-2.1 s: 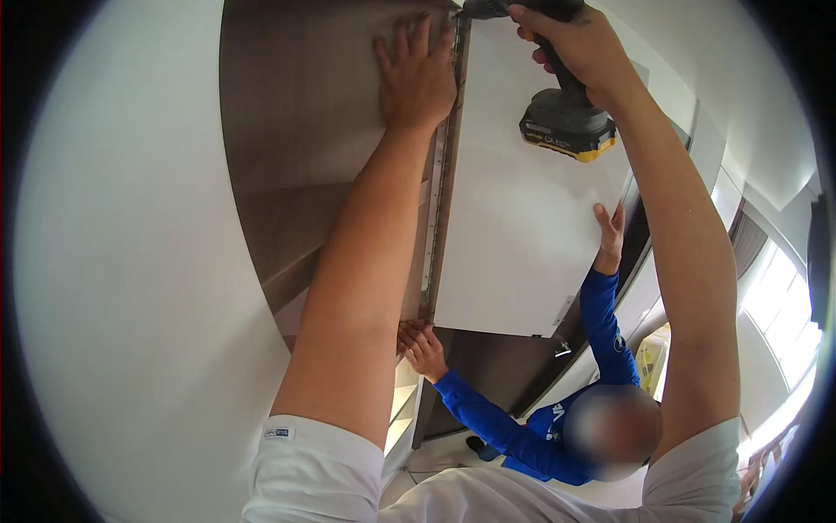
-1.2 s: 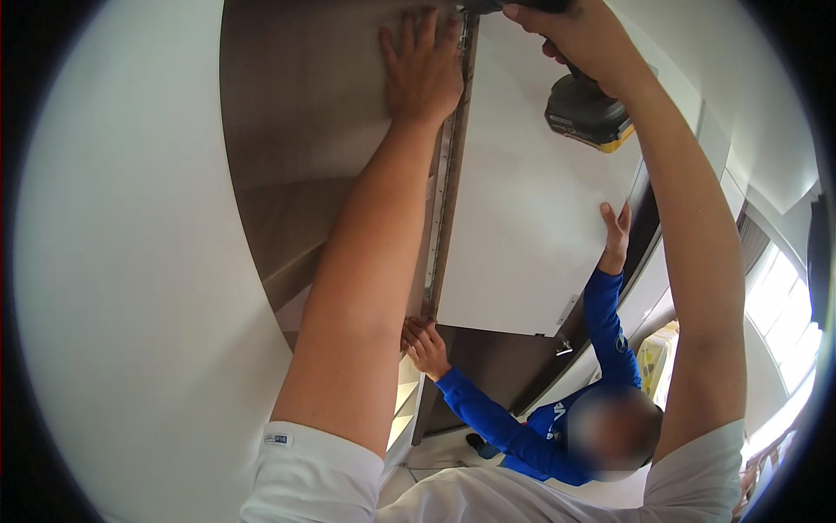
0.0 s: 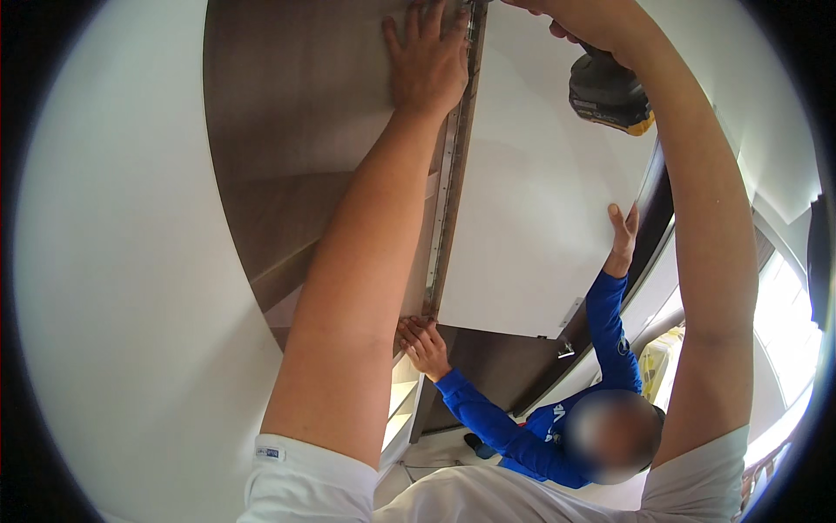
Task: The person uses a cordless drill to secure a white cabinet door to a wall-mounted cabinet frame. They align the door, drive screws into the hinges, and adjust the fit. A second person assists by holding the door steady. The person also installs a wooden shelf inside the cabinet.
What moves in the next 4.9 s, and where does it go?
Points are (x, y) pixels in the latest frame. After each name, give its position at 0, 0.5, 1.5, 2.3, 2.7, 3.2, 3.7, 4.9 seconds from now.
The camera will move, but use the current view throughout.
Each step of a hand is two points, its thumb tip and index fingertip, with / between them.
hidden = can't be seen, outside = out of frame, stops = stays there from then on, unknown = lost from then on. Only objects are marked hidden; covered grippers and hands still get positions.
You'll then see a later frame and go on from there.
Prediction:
black and yellow cordless drill: (604, 65) (600, 67) (608, 76) (602, 82) (612, 114) (603, 64) (580, 76) (607, 104)
left hand: (465, 42)/(459, 9) (458, 13)/(447, 4) (463, 8)/(454, 1) (459, 6)/(450, 2) (471, 8)/(462, 3) stops
right hand: outside (507, 3)/outside (523, 2)/outside (516, 1)/outside (521, 27)/(540, 29) outside (540, 0)/(553, 32) (614, 46)/(599, 54)

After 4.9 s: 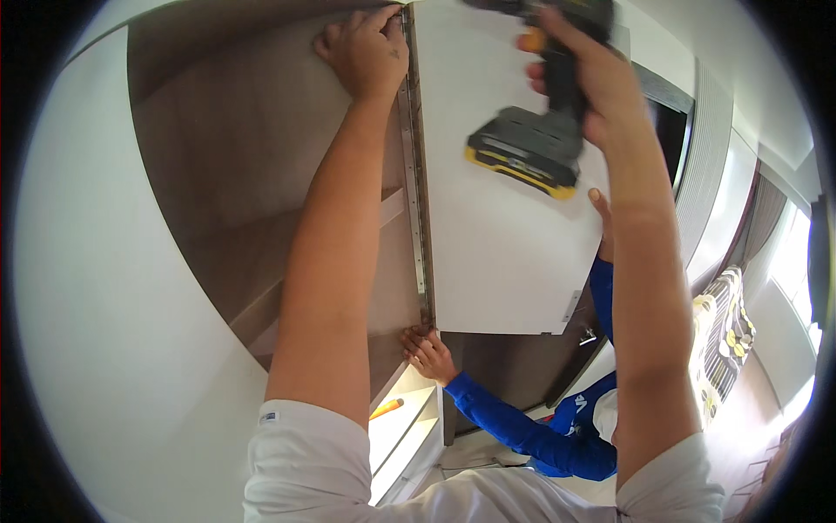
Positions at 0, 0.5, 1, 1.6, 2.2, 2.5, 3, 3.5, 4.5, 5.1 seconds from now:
black and yellow cordless drill: (555, 85) (653, 149) (633, 139) (637, 140) (563, 92) (495, 80) (500, 89) (503, 85) (508, 91) (530, 95)
right hand: (544, 18)/(538, 31) (692, 134)/(657, 109) (673, 113)/(645, 93) (678, 120)/(649, 98) outside/(539, 21) outside/(464, 22) (442, 1)/(466, 33) outside/(459, 28) (429, 2)/(462, 33) outside/(483, 27)

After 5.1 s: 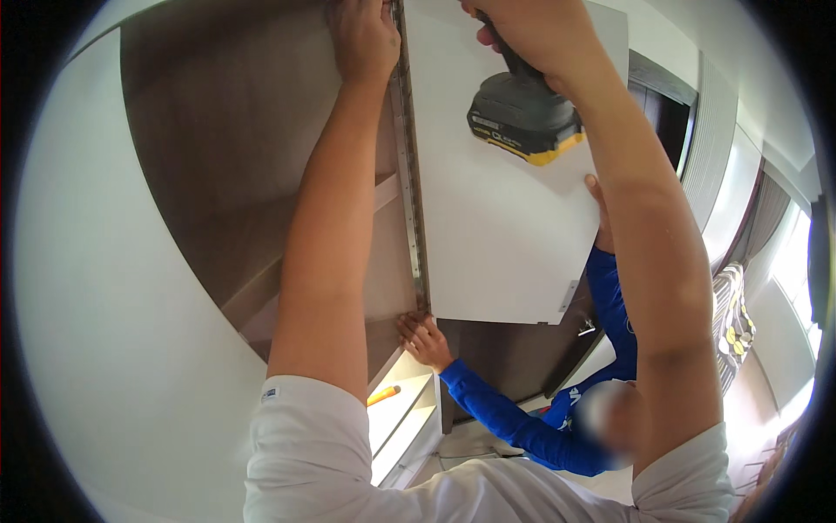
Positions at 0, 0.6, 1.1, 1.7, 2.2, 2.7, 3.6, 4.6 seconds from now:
black and yellow cordless drill: (525, 78) (512, 51) (498, 49) (495, 55) (497, 54) (498, 54) (567, 90) (560, 399)
left hand: (387, 4)/outside (390, 3)/outside (390, 5)/outside (388, 5)/outside (390, 5)/outside (389, 6)/outside (391, 7)/outside (362, 12)/(369, 1)
right hand: outside/(477, 11) (482, 19)/(488, 25) (446, 6)/(465, 17) outside/(457, 7) outside/(459, 5) (435, 0)/(460, 8) (530, 40)/(547, 49) (554, 426)/(556, 386)

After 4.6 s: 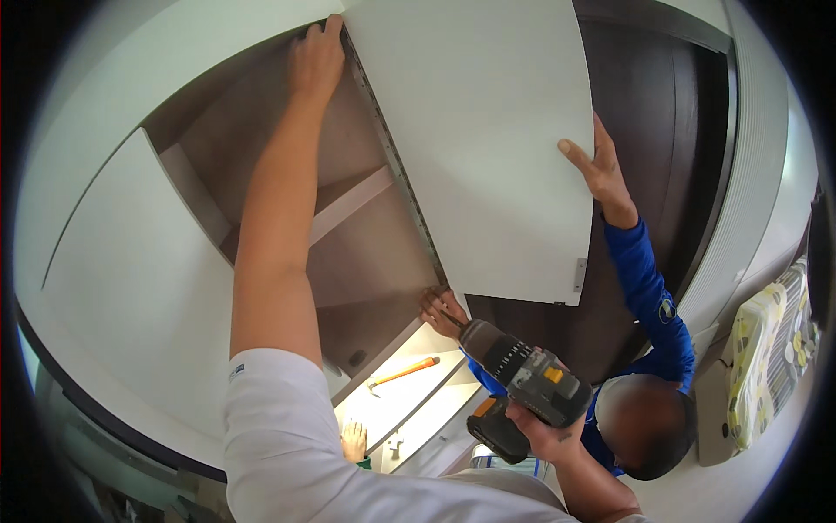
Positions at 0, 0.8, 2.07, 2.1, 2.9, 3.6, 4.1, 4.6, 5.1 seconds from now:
black and yellow cordless drill: (525, 386) (536, 409) (532, 409) (531, 410) (512, 419) (433, 402) (412, 380) stops
left hand: (331, 36)/(334, 25) (330, 32)/(325, 25) (325, 28)/(321, 36) (319, 29)/(317, 38) (409, 438)/(407, 441) (363, 418)/(358, 417) (417, 510)/(411, 505) (384, 424)/(373, 417) (381, 415)/(362, 406)
right hand: (510, 413)/(525, 372) (528, 432)/(542, 397) (522, 427)/(530, 405) (521, 427)/(529, 405) (496, 437)/(506, 405) (423, 414)/(425, 384) (401, 392)/(402, 363) (393, 384)/(397, 355) (385, 385)/(391, 353)

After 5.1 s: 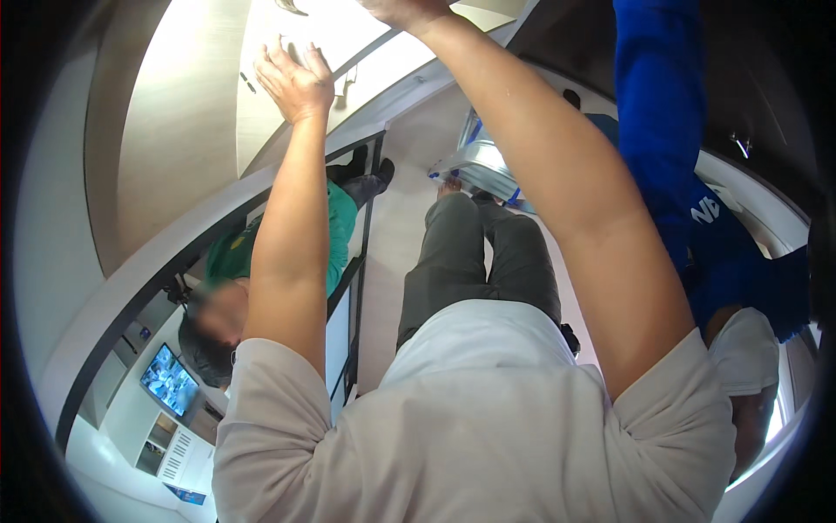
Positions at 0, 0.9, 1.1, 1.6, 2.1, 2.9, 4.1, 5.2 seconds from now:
clear plastic bag of screws: hidden hidden hidden hidden (347, 67) (353, 68) (358, 59) (363, 44)
slim metal hand tool: (346, 86) (346, 86) (346, 86) (357, 66) (388, 43) (356, 87) (356, 87) (403, 54)
left hand: (316, 45)/(276, 34) (302, 52)/(269, 41) (380, 97)/(359, 71) (356, 69)/(337, 64) (397, 51)/(385, 51) (377, 70)/(373, 74) (348, 60)/(343, 60) (346, 40)/(343, 36)
right hand: outside (466, 129)/(490, 117) (467, 130)/(491, 115) (469, 136)/(491, 117) (470, 151)/(486, 126) (403, 107)/(409, 92) (377, 44)/(377, 41) (409, 20)/(409, 13)

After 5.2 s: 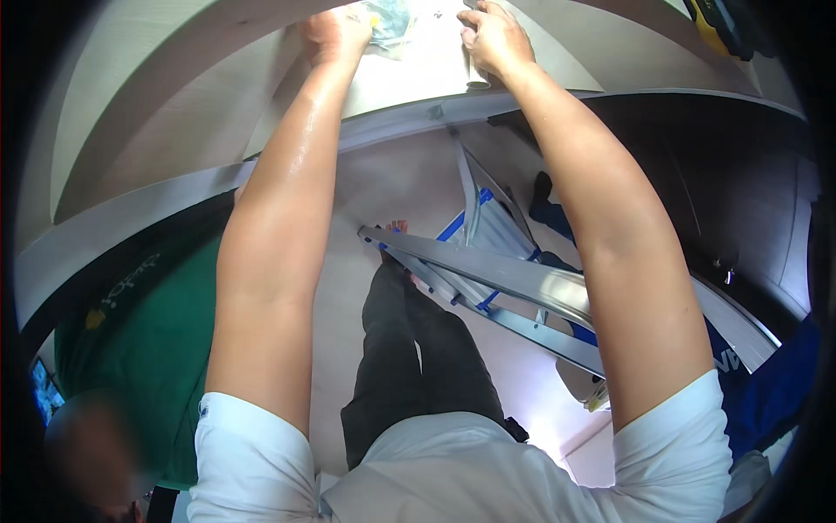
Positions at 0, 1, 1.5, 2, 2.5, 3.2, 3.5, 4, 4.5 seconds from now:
clear plastic bag of screws: (388, 24) (384, 30) (382, 31) (389, 32) (389, 33) (385, 54) (382, 54) (378, 53) (376, 48)
slim metal hand tool: (473, 63) hidden hidden hidden (477, 36) stops
left hand: (365, 4)/outside (356, 47)/(355, 29) (355, 41)/(366, 26) (355, 41)/(364, 25) (359, 43)/(357, 28) (358, 43)/(352, 39) (360, 46)/(354, 39) (354, 31)/(353, 31) (350, 35)/(349, 35)
right hand: (466, 24)/(466, 16) (410, 30)/(412, 25) (411, 24)/(415, 21) (422, 20)/(427, 18) (415, 14)/(422, 14) (414, 35)/(423, 34) (411, 56)/(413, 51) (380, 33)/(384, 26) (382, 31)/(385, 24)

